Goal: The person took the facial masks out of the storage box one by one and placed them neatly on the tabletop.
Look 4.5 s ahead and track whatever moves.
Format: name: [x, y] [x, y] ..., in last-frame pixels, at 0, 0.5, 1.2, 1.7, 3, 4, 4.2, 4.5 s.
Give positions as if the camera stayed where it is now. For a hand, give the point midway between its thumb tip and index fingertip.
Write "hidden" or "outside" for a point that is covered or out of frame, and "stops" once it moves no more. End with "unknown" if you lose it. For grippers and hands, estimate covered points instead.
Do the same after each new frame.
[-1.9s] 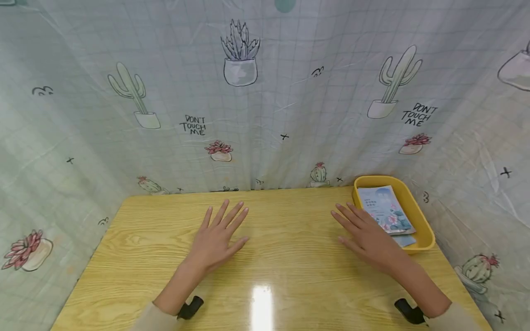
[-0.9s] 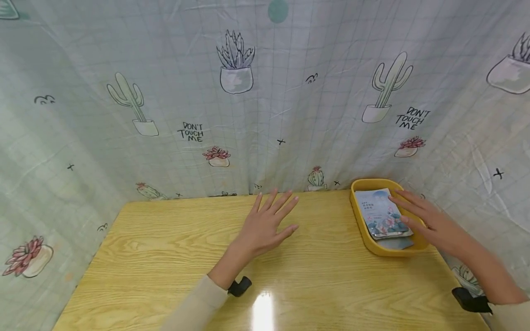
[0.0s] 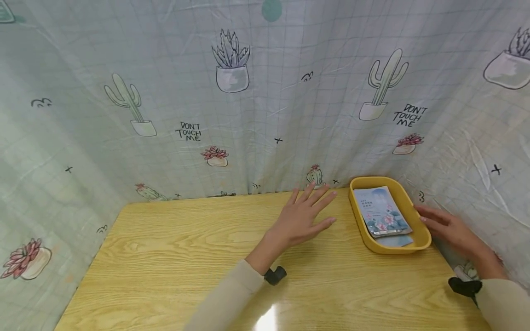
blue floral facial mask packet: [382, 211] [382, 211] [382, 211] [379, 211] [384, 215] [390, 217] stops
left hand: [335, 206] [363, 199] [385, 196] [384, 193] [372, 196] [388, 193] [386, 197] [388, 198]

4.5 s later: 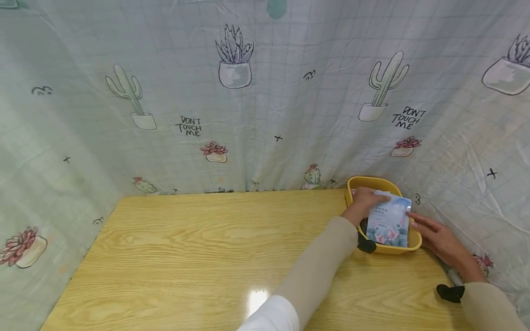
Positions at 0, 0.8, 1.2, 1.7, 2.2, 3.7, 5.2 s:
blue floral facial mask packet: [389, 220] [385, 218] [381, 208] [372, 186] [326, 181] [235, 208] [218, 215]
yellow plastic storage box: [383, 215] [382, 215] [383, 216] [381, 215] [375, 215] [369, 214] [366, 213]
left hand: [385, 199] [381, 198] [380, 189] [364, 170] [320, 162] [227, 193] [204, 202]
right hand: [410, 219] [408, 220] [408, 220] [405, 220] [400, 217] [394, 215] [391, 216]

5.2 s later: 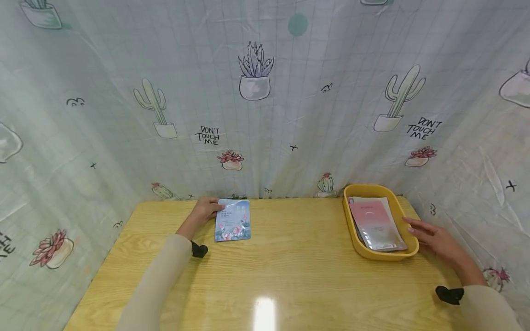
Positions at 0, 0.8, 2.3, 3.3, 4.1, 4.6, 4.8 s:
pink and silver facial mask packet: [377, 222] [377, 222] [377, 222] [377, 222] [401, 229] [409, 233] [412, 233]
left hand: [219, 208] [228, 196] [362, 192] [389, 198] [374, 207] [382, 206] [381, 204]

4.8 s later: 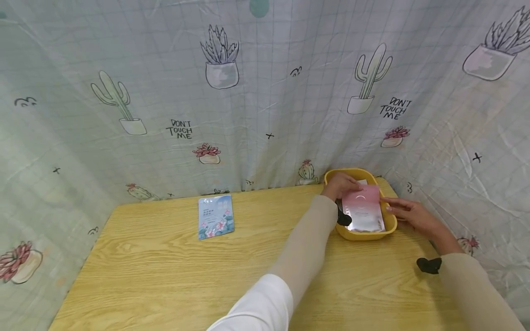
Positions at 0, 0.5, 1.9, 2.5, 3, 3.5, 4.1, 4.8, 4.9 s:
pink and silver facial mask packet: [363, 209] [364, 207] [348, 184] [319, 185] [294, 188] [268, 193] [252, 199] [253, 211] [253, 212]
left hand: [360, 188] [364, 186] [341, 165] [315, 163] [291, 167] [262, 171] [244, 181] [249, 195] [249, 196]

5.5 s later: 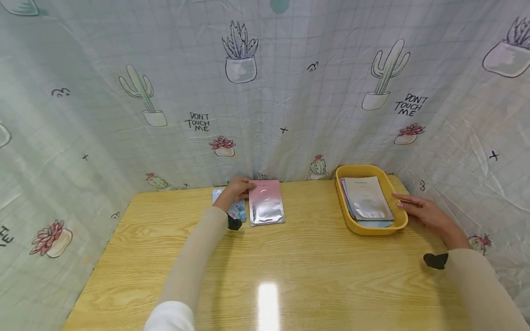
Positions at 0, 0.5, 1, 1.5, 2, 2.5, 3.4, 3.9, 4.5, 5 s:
left hand: [255, 186] [255, 185] [251, 182] [271, 176] [319, 173] [351, 172] unknown

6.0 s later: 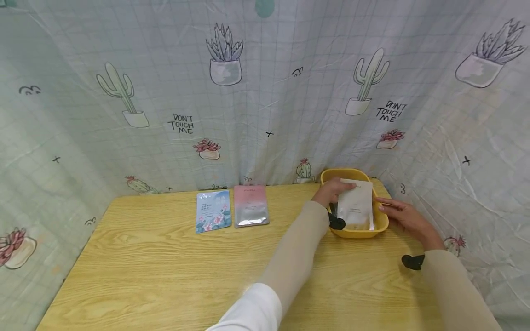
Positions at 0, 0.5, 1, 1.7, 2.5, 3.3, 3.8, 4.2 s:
cream white facial mask packet: [355, 204] [351, 198] [347, 190] [343, 180] [321, 174] [310, 174] [303, 188] [292, 200]
left hand: [349, 184] [348, 178] [344, 170] [338, 160] [315, 154] [305, 155] [294, 168] [284, 179]

